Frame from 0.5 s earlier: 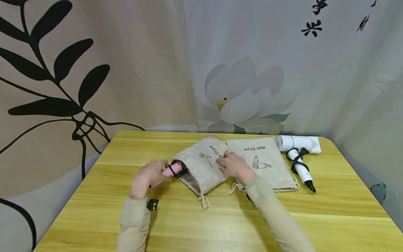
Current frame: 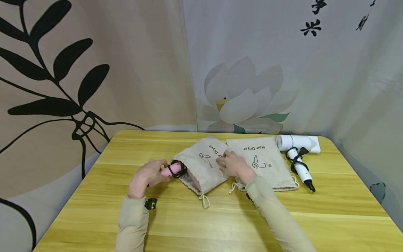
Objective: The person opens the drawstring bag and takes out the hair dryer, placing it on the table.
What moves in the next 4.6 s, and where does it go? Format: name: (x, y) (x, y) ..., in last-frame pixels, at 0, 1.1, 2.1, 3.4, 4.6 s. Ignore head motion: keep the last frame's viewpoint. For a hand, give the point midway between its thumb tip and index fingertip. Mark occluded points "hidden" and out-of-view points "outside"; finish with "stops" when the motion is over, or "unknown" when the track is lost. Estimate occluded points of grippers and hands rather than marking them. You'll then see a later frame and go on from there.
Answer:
pink hair dryer: (177, 169) (185, 173) stops

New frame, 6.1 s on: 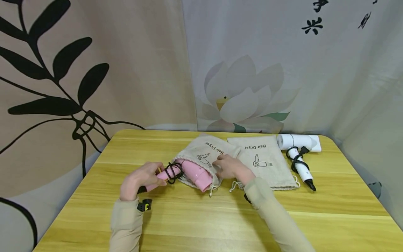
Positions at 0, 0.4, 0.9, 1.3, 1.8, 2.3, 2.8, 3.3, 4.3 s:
pink hair dryer: (187, 169) (187, 169) (188, 170) (187, 171) (186, 175) (184, 177) (184, 164) (174, 152) (158, 147)
left hand: (163, 178) (162, 178) (162, 179) (161, 180) (161, 181) (158, 181) (157, 173) (155, 166) (145, 162)

